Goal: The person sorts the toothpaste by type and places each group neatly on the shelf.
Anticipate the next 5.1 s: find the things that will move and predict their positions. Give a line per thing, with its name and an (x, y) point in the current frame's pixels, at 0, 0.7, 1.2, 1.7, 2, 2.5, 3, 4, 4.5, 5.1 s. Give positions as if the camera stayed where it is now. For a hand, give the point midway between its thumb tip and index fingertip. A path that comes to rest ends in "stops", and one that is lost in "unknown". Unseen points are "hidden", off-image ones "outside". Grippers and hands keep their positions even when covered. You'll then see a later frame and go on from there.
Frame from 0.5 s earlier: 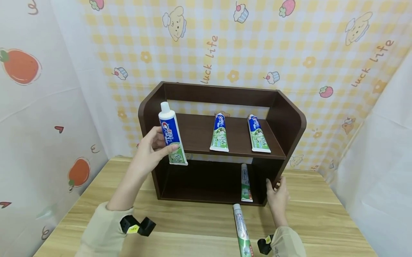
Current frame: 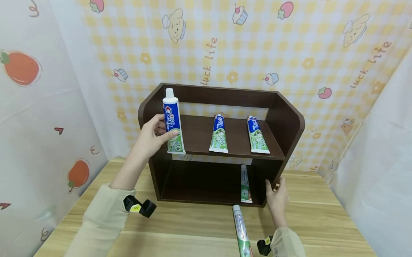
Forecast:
blue and green toothpaste tube: (173, 123) (178, 124) (181, 131) stops
left hand: (170, 125) (174, 122) (177, 125) (176, 126) (176, 124) (192, 148) (203, 187) (211, 217) (227, 226) (241, 231)

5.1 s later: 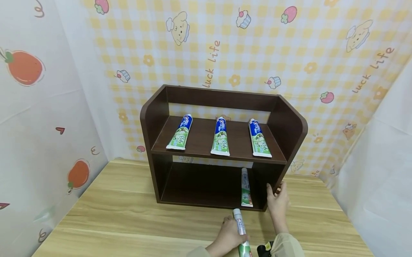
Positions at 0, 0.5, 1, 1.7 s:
silver and green toothpaste tube: (241, 234) (242, 235) (227, 218) (215, 197)
left hand: (242, 235) (244, 239) (228, 217) (215, 195)

